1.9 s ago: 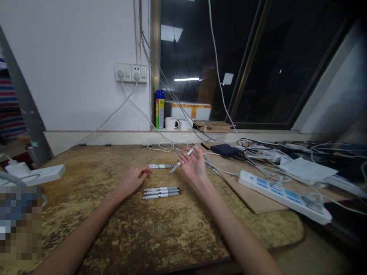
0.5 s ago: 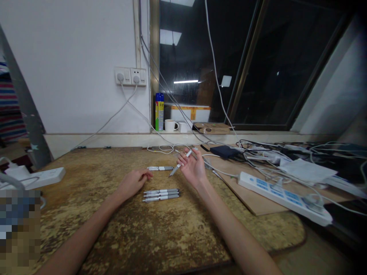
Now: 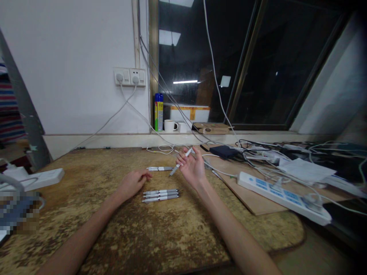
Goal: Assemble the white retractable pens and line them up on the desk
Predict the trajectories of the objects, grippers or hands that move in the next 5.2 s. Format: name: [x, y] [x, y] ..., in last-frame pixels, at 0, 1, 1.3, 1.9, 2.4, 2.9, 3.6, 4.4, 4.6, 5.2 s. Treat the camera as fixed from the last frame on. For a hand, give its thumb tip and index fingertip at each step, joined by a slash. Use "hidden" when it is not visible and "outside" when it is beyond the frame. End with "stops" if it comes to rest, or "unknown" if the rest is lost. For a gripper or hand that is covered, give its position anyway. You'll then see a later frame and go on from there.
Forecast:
white retractable pen with grey grip: [181, 161] [161, 178] [159, 186] [161, 189] stops
left hand: [147, 177]/[152, 178] [151, 176]/[152, 179] [151, 186]/[151, 186] [151, 184]/[152, 187] [146, 180]/[149, 181] [146, 180]/[149, 181] [147, 181]/[149, 182] [160, 172]/[161, 170] [160, 174]/[161, 173] [158, 175]/[160, 175]
right hand: [193, 147]/[188, 152] [172, 177]/[171, 178] [173, 185]/[170, 185] [175, 183]/[175, 187] [175, 172]/[172, 172] [172, 173]/[169, 170] [172, 172]/[169, 169] [167, 170]/[166, 171] [167, 171]/[166, 178] [164, 176]/[164, 173]

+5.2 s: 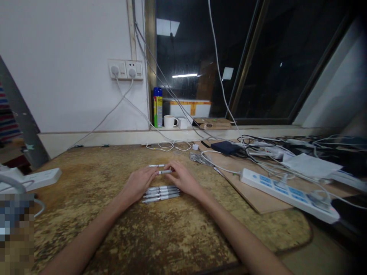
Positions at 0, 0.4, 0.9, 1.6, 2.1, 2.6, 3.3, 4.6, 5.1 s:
white retractable pen with grey grip: [161, 173] [161, 174] [161, 174] [161, 174] [161, 173] [160, 171] [153, 170] [142, 173] [143, 174]
left hand: [158, 174]/[160, 173] [159, 176]/[163, 174] [160, 175]/[162, 174] [159, 175]/[163, 173] [158, 175]/[162, 173] [159, 173]/[164, 169] [155, 171]/[159, 168] [146, 173]/[149, 171] [146, 174]/[149, 172]
right hand: [165, 175]/[164, 172] [163, 176]/[163, 173] [164, 173]/[162, 175] [164, 171]/[162, 175] [163, 173]/[162, 171] [166, 170]/[164, 169] [175, 161]/[174, 162] stops

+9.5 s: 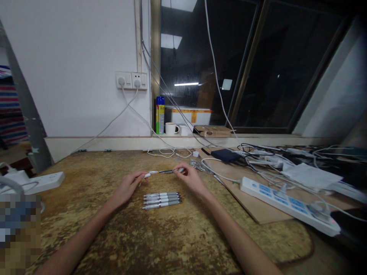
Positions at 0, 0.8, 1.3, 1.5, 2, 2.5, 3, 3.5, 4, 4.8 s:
white retractable pen with grey grip: [146, 176] [150, 180] [151, 179] [150, 177] [150, 177] [155, 180] [156, 183] [156, 183] [156, 182] [154, 177]
left hand: [145, 175]/[150, 176] [153, 181]/[155, 178] [152, 180]/[154, 177] [151, 178]/[153, 177] [150, 178]/[153, 177] [154, 182]/[156, 179] [156, 185]/[158, 182] [156, 185]/[158, 183] [156, 184]/[158, 182] [153, 179]/[151, 176]
right hand: [175, 171]/[174, 170] [167, 177]/[165, 179] [171, 172]/[167, 176] [173, 171]/[170, 169] [172, 171]/[169, 171] [164, 179]/[162, 177] stops

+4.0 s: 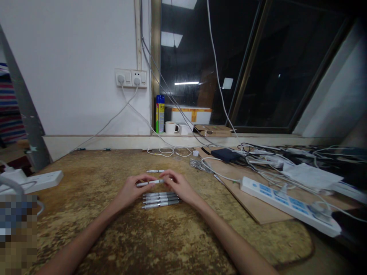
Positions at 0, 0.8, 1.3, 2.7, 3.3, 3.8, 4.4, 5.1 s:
white retractable pen with grey grip: [155, 182] [153, 177] [153, 194] [186, 169] [187, 170] [167, 173] [160, 185] [161, 190]
left hand: [155, 184]/[157, 182] [152, 178]/[150, 175] [162, 185]/[166, 185] [143, 183]/[147, 181] [144, 183]/[148, 183] [156, 182]/[158, 172] [153, 185]/[153, 186] [152, 190]/[152, 191]
right hand: [164, 178]/[160, 179] [165, 176]/[160, 179] [158, 178]/[156, 180] [197, 156]/[193, 158] [199, 155]/[194, 157] [169, 174]/[169, 171] [172, 184]/[171, 185] [172, 189]/[171, 191]

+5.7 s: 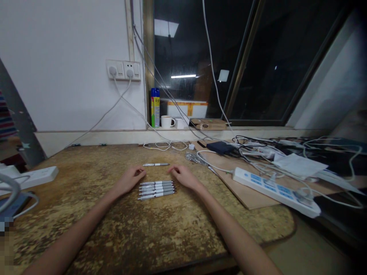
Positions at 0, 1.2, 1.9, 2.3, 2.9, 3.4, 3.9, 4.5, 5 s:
left hand: [148, 171]/[147, 177] [151, 172]/[154, 171] [151, 172]/[150, 176] [153, 173]/[153, 178] [153, 172]/[152, 179] [153, 173]/[153, 178] [152, 172]/[153, 178] [154, 171]/[157, 168] [152, 171]/[157, 169]
right hand: [174, 171]/[168, 173] [163, 174]/[164, 177] [161, 173]/[161, 174] [160, 170]/[159, 170] [160, 172]/[158, 168] [161, 170]/[160, 172] [161, 171]/[159, 168] [165, 166]/[165, 163] [169, 163]/[168, 161]

